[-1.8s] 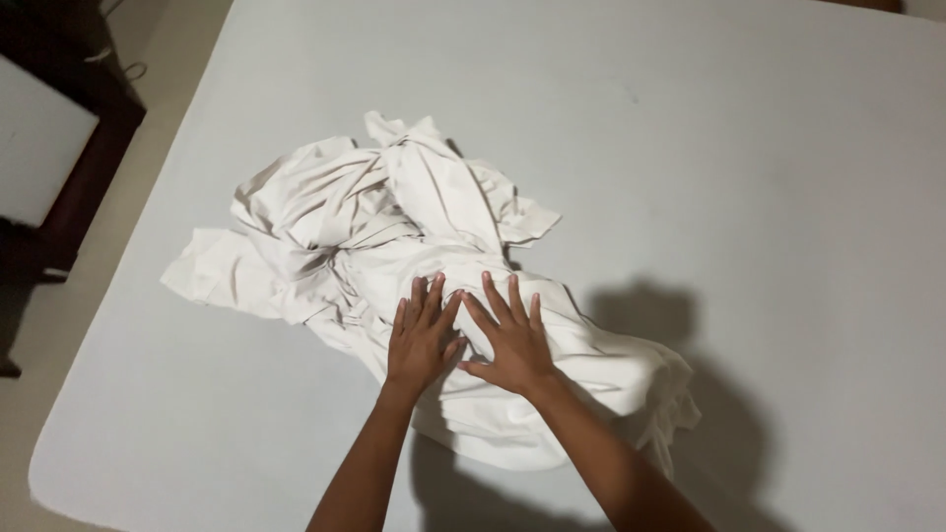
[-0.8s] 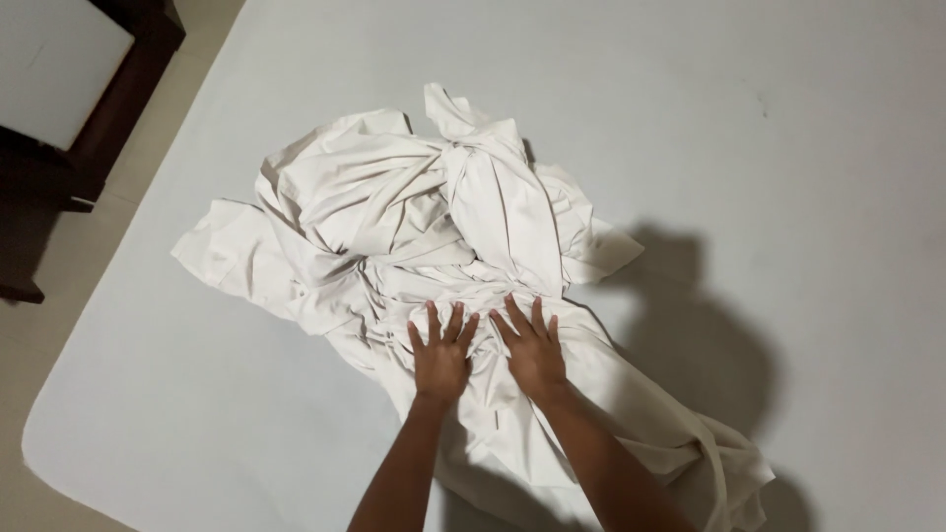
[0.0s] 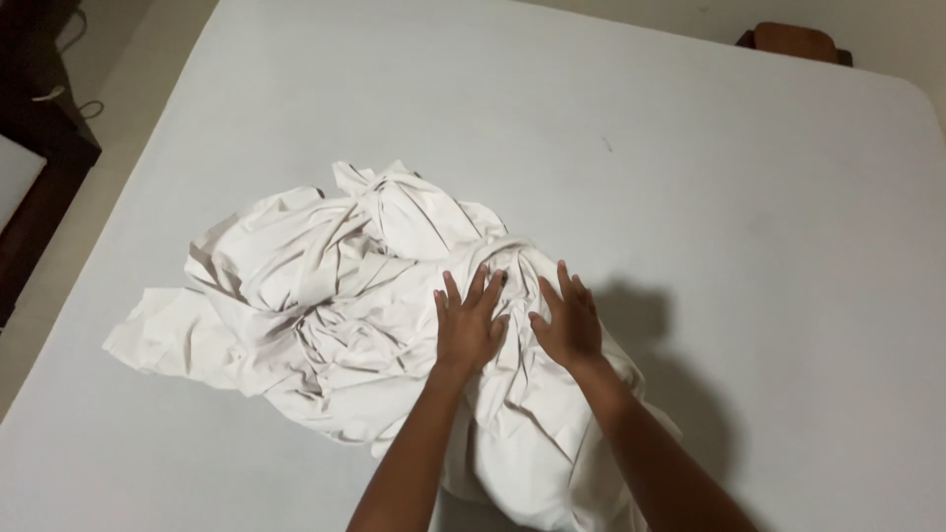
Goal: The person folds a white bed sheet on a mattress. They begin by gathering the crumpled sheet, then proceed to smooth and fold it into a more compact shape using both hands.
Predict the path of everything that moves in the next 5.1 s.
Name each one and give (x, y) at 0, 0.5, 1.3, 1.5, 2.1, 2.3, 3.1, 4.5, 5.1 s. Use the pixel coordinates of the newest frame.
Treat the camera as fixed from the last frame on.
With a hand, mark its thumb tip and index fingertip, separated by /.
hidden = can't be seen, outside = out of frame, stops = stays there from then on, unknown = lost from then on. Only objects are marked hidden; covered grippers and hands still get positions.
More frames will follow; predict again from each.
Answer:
white bed sheet: (402, 310) (397, 305) (397, 305) (397, 305) (397, 305) (402, 273) (393, 258) (453, 309) (618, 356)
left hand: (505, 321)/(495, 273) (480, 399)/(480, 355) (508, 458)/(512, 410) (513, 453)/(506, 399) (512, 424)/(492, 367) (521, 432)/(495, 362) (529, 422)/(500, 363) (569, 458)/(556, 421) (623, 476)/(608, 431)
right hand: (532, 317)/(541, 279) (534, 374)/(534, 338) (551, 439)/(554, 384) (529, 454)/(533, 384) (544, 394)/(513, 363) (531, 394)/(510, 365) (533, 395)/(515, 360) (608, 467)/(578, 422) (655, 481)/(638, 428)

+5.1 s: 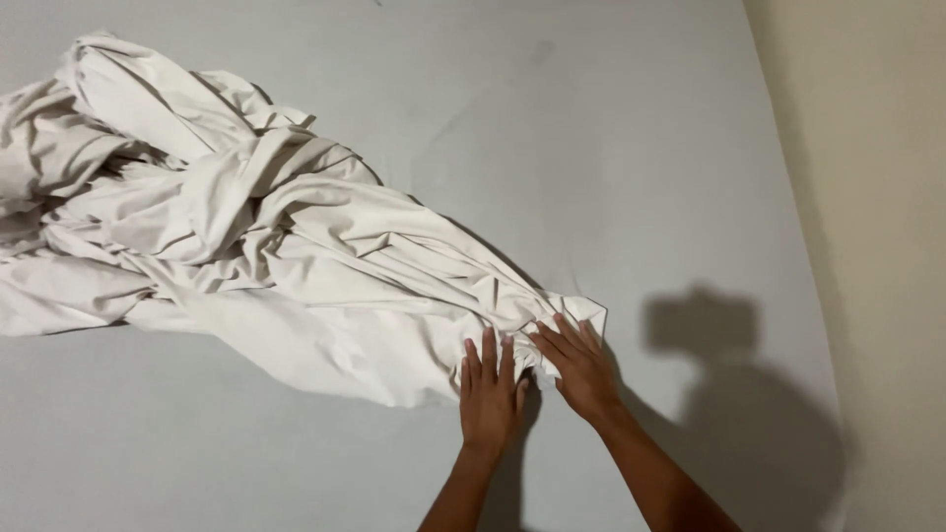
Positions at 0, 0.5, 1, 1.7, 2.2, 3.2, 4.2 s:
white bed sheet: (236, 229) (244, 248) (242, 278) (253, 287) (241, 307) (219, 445) (184, 495)
left hand: (525, 381)/(504, 343) (460, 386)/(479, 339) (448, 319)/(431, 261) (472, 388)/(468, 346) (499, 407)/(476, 346) (410, 375)/(414, 345) (371, 385)/(368, 364)
right hand: (558, 377)/(532, 333) (572, 361)/(540, 323) (516, 352)/(511, 311) (483, 379)/(479, 322) (535, 389)/(509, 348) (609, 404)/(605, 347) (573, 442)/(548, 390)

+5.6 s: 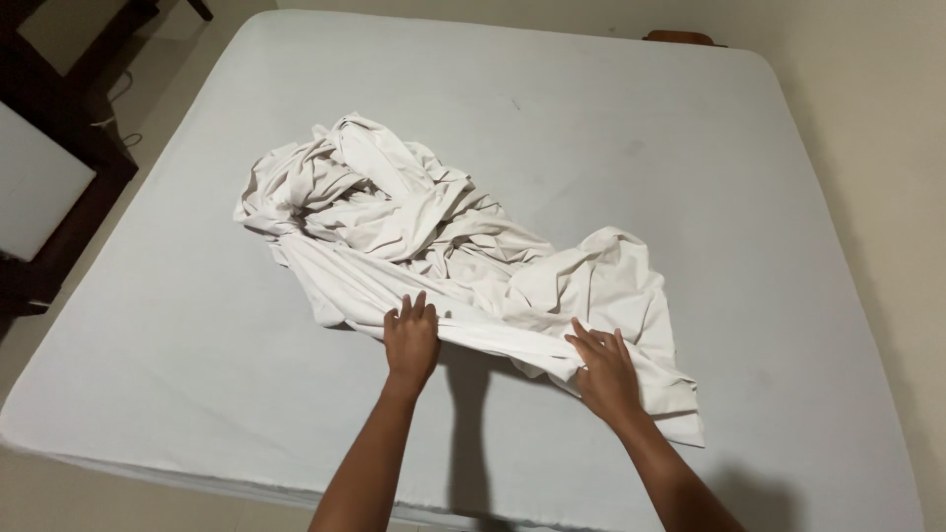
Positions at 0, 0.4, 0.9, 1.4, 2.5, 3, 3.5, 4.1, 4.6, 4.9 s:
white bed sheet: (440, 263) (444, 258) (443, 263) (446, 252) (420, 274) (433, 269) (438, 274) (452, 288) (427, 290) (424, 281)
left hand: (424, 321)/(425, 316) (483, 330)/(485, 321) (494, 359)/(499, 320) (429, 309)/(433, 292) (559, 393)/(577, 354) (618, 397)/(618, 357) (548, 364)/(554, 344) (625, 392)/(628, 360) (595, 389)/(605, 358) (599, 403)/(616, 376)
right hand: (591, 370)/(569, 338) (504, 383)/(517, 300) (535, 372)/(519, 327) (573, 375)/(552, 325) (665, 395)/(658, 344) (642, 400)/(618, 350) (720, 414)/(701, 364) (635, 447)/(674, 359) (677, 415)/(670, 368) (703, 442)/(698, 393)

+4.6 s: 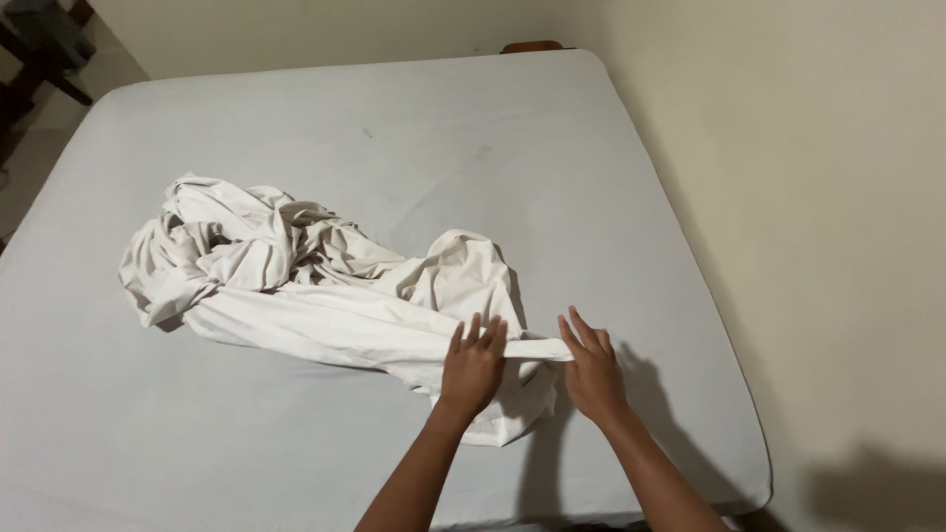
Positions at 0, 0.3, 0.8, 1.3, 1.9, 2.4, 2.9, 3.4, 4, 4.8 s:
white bed sheet: (325, 293) (322, 285) (319, 279) (321, 281) (325, 283) (332, 279) (327, 276) (335, 279) (365, 299) (381, 274)
left hand: (501, 353)/(504, 322) (506, 364)/(515, 335) (595, 383)/(604, 362) (590, 381)/(596, 361) (613, 384)/(616, 373) (593, 390)/(599, 354) (592, 386)/(618, 358) (586, 383)/(595, 352) (657, 377)/(676, 352) (650, 403)/(649, 367)
right hand: (574, 358)/(560, 318) (603, 378)/(589, 335) (628, 392)/(604, 346) (689, 405)/(661, 357) (667, 400)/(658, 368) (687, 403)/(676, 368) (618, 411)/(647, 348) (671, 403)/(658, 359) (758, 412)/(754, 365) (694, 426)/(719, 373)

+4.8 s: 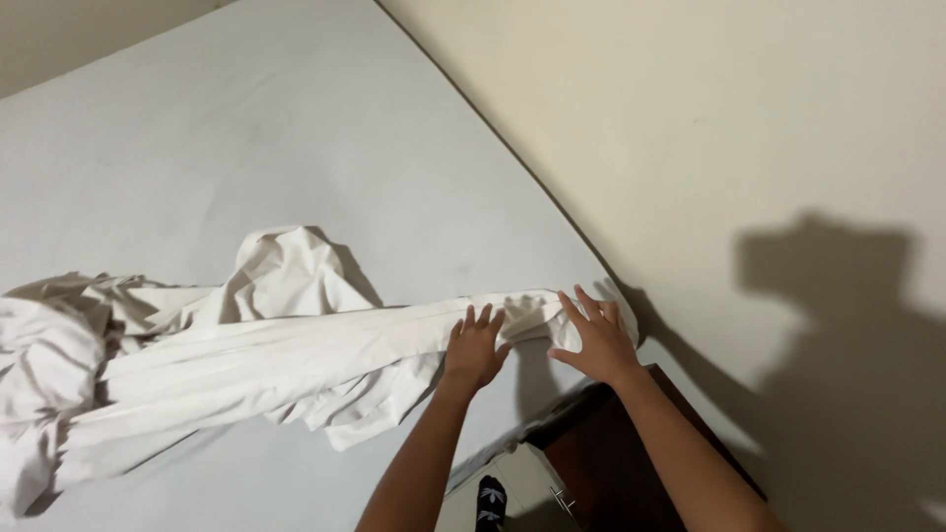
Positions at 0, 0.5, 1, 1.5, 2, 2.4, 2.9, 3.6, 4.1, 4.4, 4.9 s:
white bed sheet: (185, 358) (185, 358) (185, 358) (185, 358) (185, 358) (185, 358) (185, 358) (144, 306) (129, 328) (136, 317) (162, 299)
left hand: (509, 349)/(501, 311) (424, 378)/(416, 341) (227, 487)/(207, 450) outside outside (93, 422)/(73, 403) (167, 354)/(129, 333) (31, 427)/(33, 423) outside (40, 452)/(19, 437) (132, 402)/(93, 367)
right hand: (551, 357)/(561, 295) (525, 370)/(527, 311) (401, 420)/(392, 364) (243, 471)/(226, 422) (165, 425)/(150, 383) (173, 366)/(164, 333) (202, 346)/(196, 328) (182, 347)/(176, 340) (162, 371)/(160, 361) (168, 388)/(164, 375) (167, 434)/(171, 381)

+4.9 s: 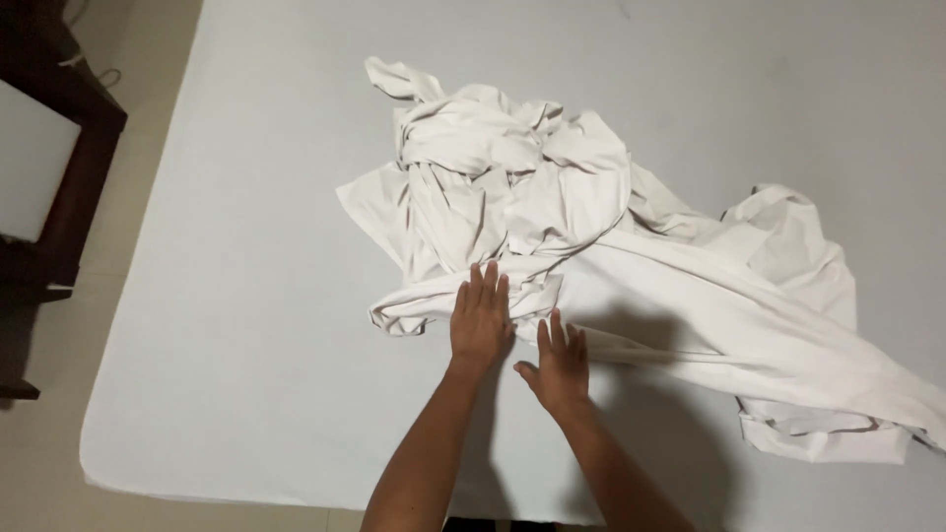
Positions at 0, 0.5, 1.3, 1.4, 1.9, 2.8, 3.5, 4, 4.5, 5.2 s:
white bed sheet: (599, 248) (605, 241) (604, 264) (605, 265) (601, 263) (601, 286) (602, 291) (621, 275) (624, 312) (627, 317)
left hand: (512, 324)/(503, 275) (455, 310)/(461, 293) (473, 351)/(450, 305) (491, 356)/(467, 302) (396, 350)/(400, 318) (533, 404)/(509, 342) (498, 419)/(524, 381) (492, 440)/(511, 395) (445, 400)/(464, 363) (394, 401)/(412, 365)
right hand: (517, 368)/(543, 322) (558, 332)/(557, 320) (546, 357)/(572, 315) (541, 360)/(566, 316) (583, 350)/(582, 337) (564, 400)/(558, 382) (571, 446)/(582, 406) (614, 467)/(619, 397) outside/(564, 469) (581, 514)/(597, 453)

